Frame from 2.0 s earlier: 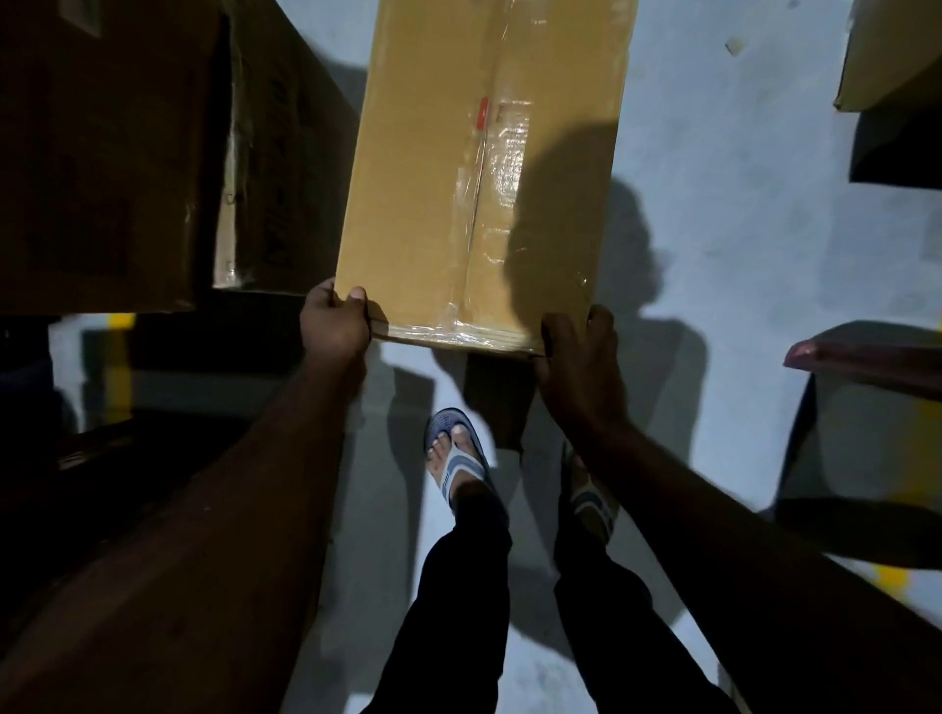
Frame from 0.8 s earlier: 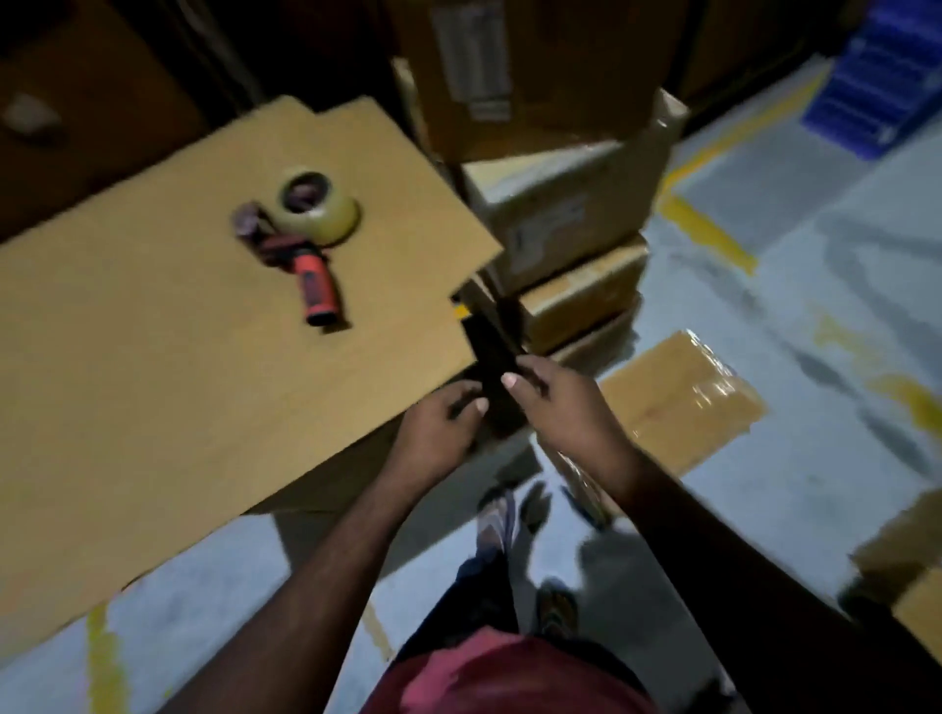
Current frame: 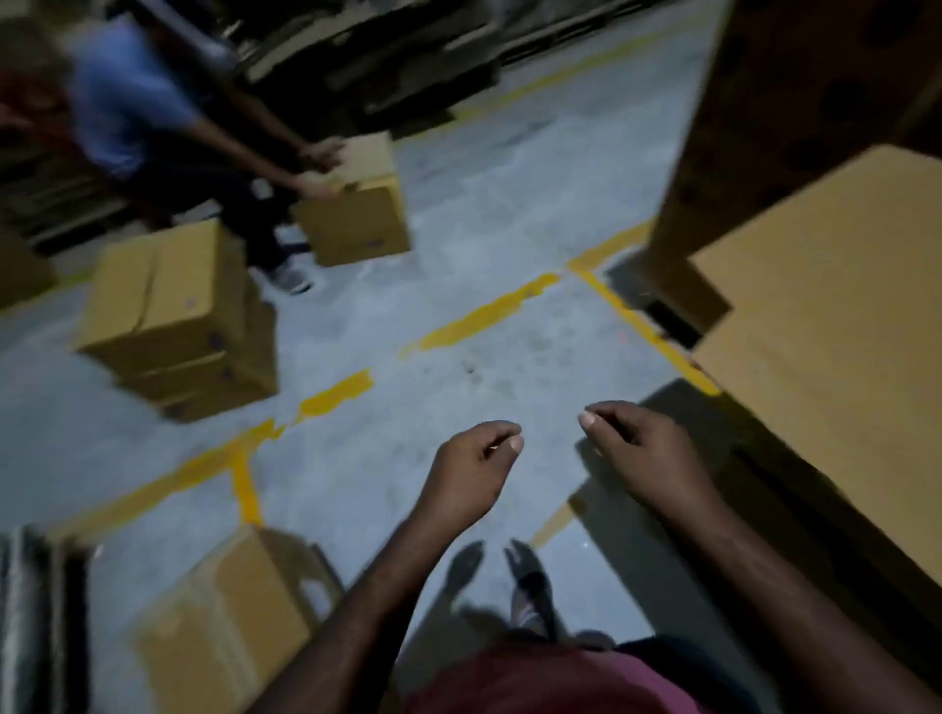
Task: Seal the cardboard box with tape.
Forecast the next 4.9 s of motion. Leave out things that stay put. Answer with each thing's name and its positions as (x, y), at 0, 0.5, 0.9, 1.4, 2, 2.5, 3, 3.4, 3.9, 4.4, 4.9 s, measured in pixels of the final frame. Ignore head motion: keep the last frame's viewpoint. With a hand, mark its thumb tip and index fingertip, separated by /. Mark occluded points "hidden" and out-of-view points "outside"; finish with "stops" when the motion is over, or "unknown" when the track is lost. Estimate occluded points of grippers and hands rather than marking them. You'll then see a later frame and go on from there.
printed cardboard box with pale worn seam: (235, 626) (235, 626) (235, 626) (228, 685) outside (226, 651) (286, 473) (570, 334) outside outside outside
left hand: (516, 442)/(522, 440) (281, 610)/(294, 608) outside outside outside (15, 670)/(10, 666) outside unknown
right hand: (580, 420)/(580, 427) (326, 532)/(341, 532) (294, 704)/(311, 677) outside (192, 690)/(216, 624) (166, 575)/(200, 513) (256, 397)/(327, 307) unknown

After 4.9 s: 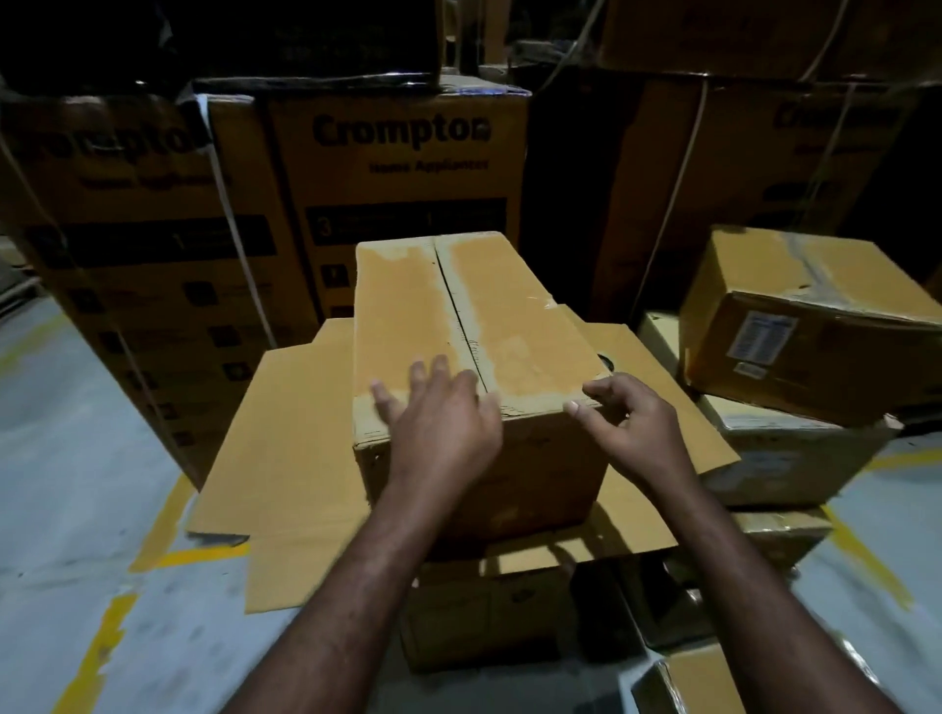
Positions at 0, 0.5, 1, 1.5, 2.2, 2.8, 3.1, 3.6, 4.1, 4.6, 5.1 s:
printed cardboard box with pale worn seam: (474, 375) (446, 399) (404, 403) (513, 406) stops
red and black tape dispenser with tape roll: (605, 364) (605, 364) (593, 389) (597, 375) (579, 199) (532, 191) (506, 188) (485, 187) (480, 202) (463, 230) (458, 232)
left hand: (490, 392)/(472, 371) (625, 386)/(586, 345) (626, 364)/(594, 330) (602, 327)/(581, 312) (477, 170)/(515, 226) (459, 204)/(465, 235) (434, 208)/(450, 224) (436, 211)/(439, 224) (432, 218)/(432, 224) (429, 230)/(429, 237) (428, 230)/(419, 237)
right hand: (568, 408)/(581, 391) (612, 365)/(601, 363) (594, 419)/(608, 426) (605, 380)/(604, 382) (568, 268)/(592, 218) (504, 281)/(532, 239) (501, 269)/(517, 220) (480, 253)/(496, 204) (460, 247)/(479, 207) (451, 261)/(465, 227) (446, 260)/(459, 228)

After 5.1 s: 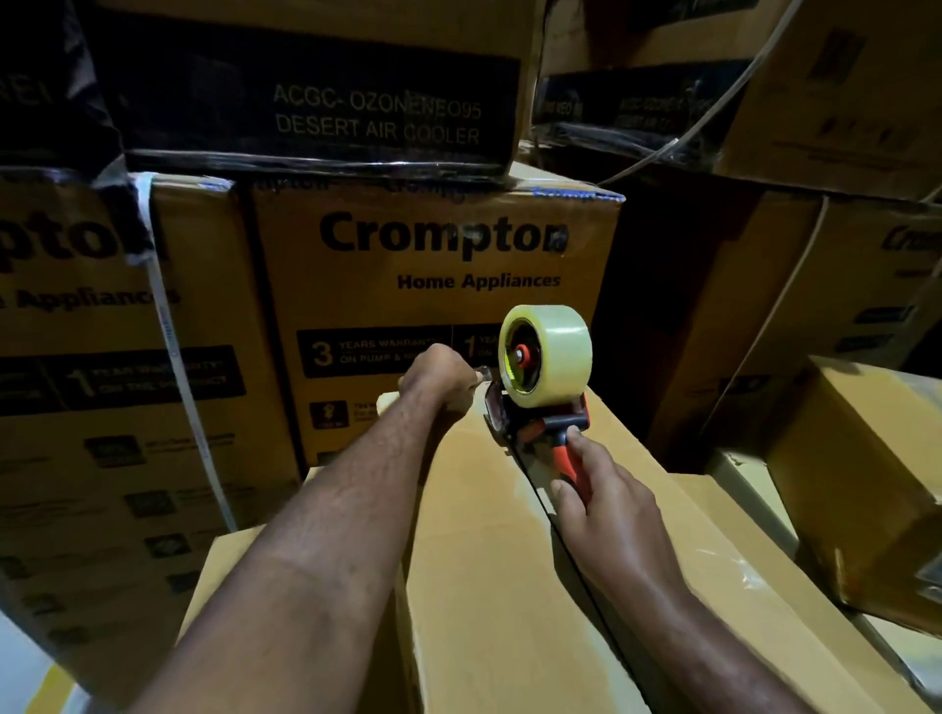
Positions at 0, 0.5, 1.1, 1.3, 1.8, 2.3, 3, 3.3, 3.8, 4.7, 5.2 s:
red and black tape dispenser with tape roll: (540, 395) (540, 397) (535, 407) (540, 436) (571, 478) (626, 556) (679, 639) outside outside hidden hidden
left hand: (481, 373)/(466, 382) (488, 375)/(461, 376) (482, 383)/(467, 400) (480, 380)/(468, 402) (533, 433)/(534, 392) (528, 428)/(532, 399) (582, 555)/(603, 531) (591, 537)/(593, 489) (650, 694)/(651, 635) outside/(669, 679) outside
right hand: (556, 477)/(573, 419) (554, 482)/(569, 421) (558, 479)/(564, 417) (574, 528)/(573, 449) (597, 595)/(610, 491) (681, 697)/(685, 575) outside/(741, 683) outside outside unknown

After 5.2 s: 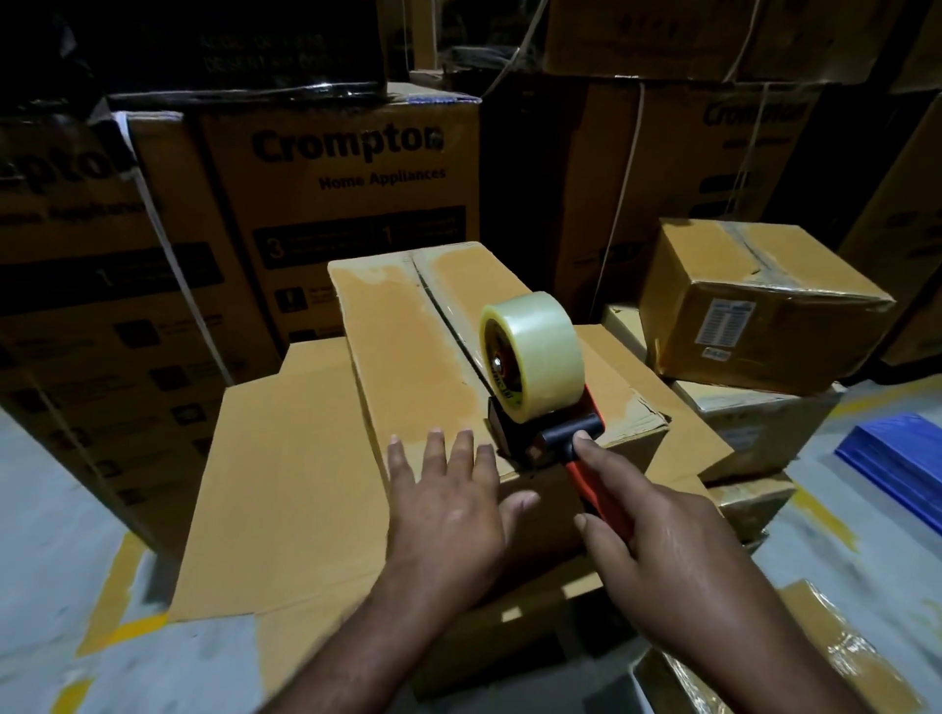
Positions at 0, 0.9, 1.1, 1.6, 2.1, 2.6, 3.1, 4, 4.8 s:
red and black tape dispenser with tape roll: (540, 395) (581, 446) (594, 454) (603, 486) (585, 475) (607, 515) (586, 524) (608, 273) (485, 271)
left hand: (535, 486)/(486, 438) (508, 464)/(487, 403) (511, 470)/(521, 409) (500, 475)/(548, 446) (511, 460)/(527, 438) (531, 443)/(530, 464) (518, 488)/(533, 480) (522, 434)/(528, 408) (436, 291)/(426, 271)
right hand: (568, 507)/(578, 405) (614, 579)/(624, 440) (628, 596)/(637, 460) (639, 622)/(662, 491) (614, 604)/(626, 496) (619, 665)/(662, 556) (593, 652)/(612, 550) (572, 397)/(609, 324) (481, 357)/(495, 306)

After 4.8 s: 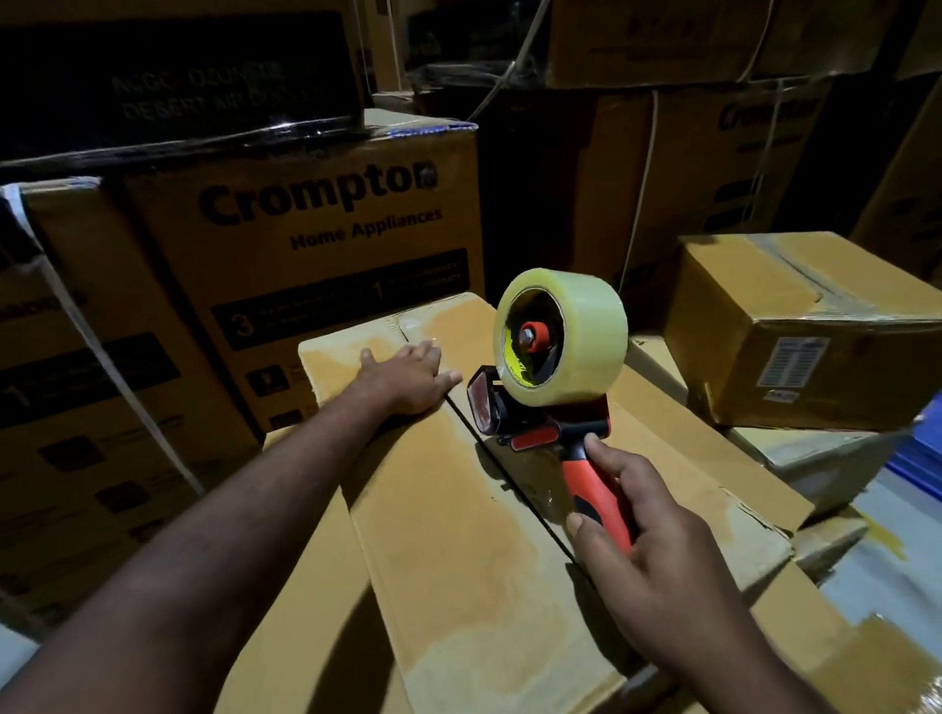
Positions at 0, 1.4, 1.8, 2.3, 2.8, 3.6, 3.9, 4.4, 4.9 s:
printed cardboard box with pale worn seam: (500, 493) (500, 493) (487, 493) (496, 480) (534, 446) (546, 420) stops
red and black tape dispenser with tape roll: (556, 383) (628, 388) (719, 389) (714, 401) (535, 423) (421, 414) (411, 434) (398, 459) (341, 416)
left hand: (455, 370)/(436, 340) (577, 501)/(553, 512) (758, 698)/(669, 539) (530, 596)/(598, 551) (379, 499)/(419, 472) (359, 405)/(382, 433) (344, 470)/(364, 463) (314, 429)/(310, 433) (291, 429)/(297, 428)
right hand: (569, 517)/(581, 438) (647, 539)/(659, 452) (726, 544)/(752, 446) (726, 559)/(744, 459) (584, 579)/(584, 483) (521, 579)/(497, 460) (530, 592)/(491, 478) (503, 582)/(464, 487) (435, 506)/(400, 422)

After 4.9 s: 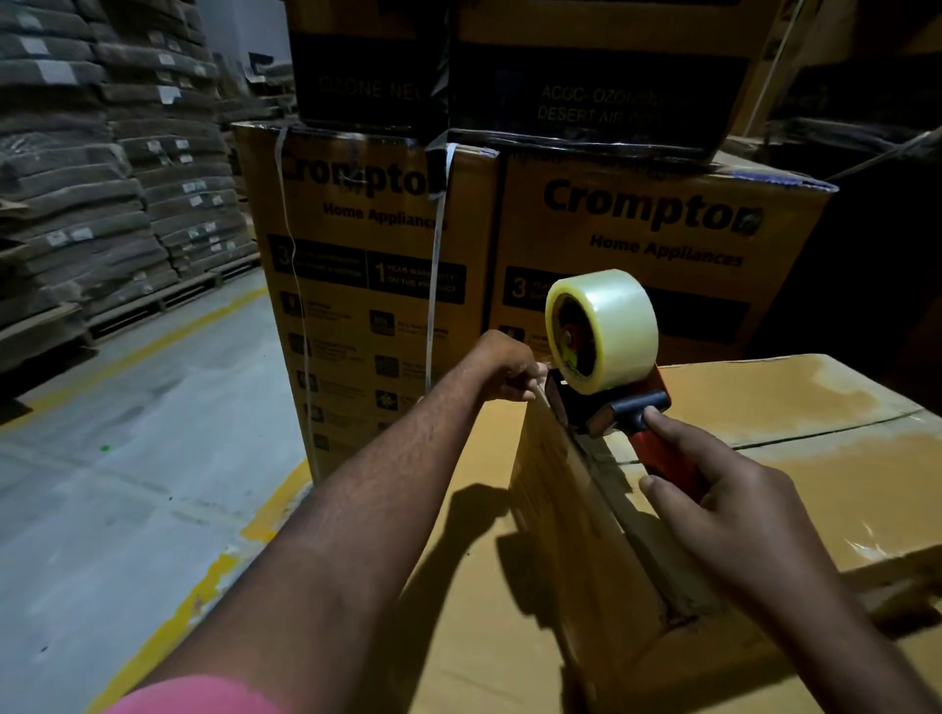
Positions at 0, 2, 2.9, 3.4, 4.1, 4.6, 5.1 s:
red and black tape dispenser with tape roll: (606, 371) (667, 469) (747, 597) (757, 676) outside outside outside
left hand: (534, 373)/(538, 375) (584, 447)/(566, 399) (622, 480)/(606, 397) unknown
right hand: (642, 480)/(649, 401) (695, 606)/(689, 503) outside/(807, 654) outside outside outside outside

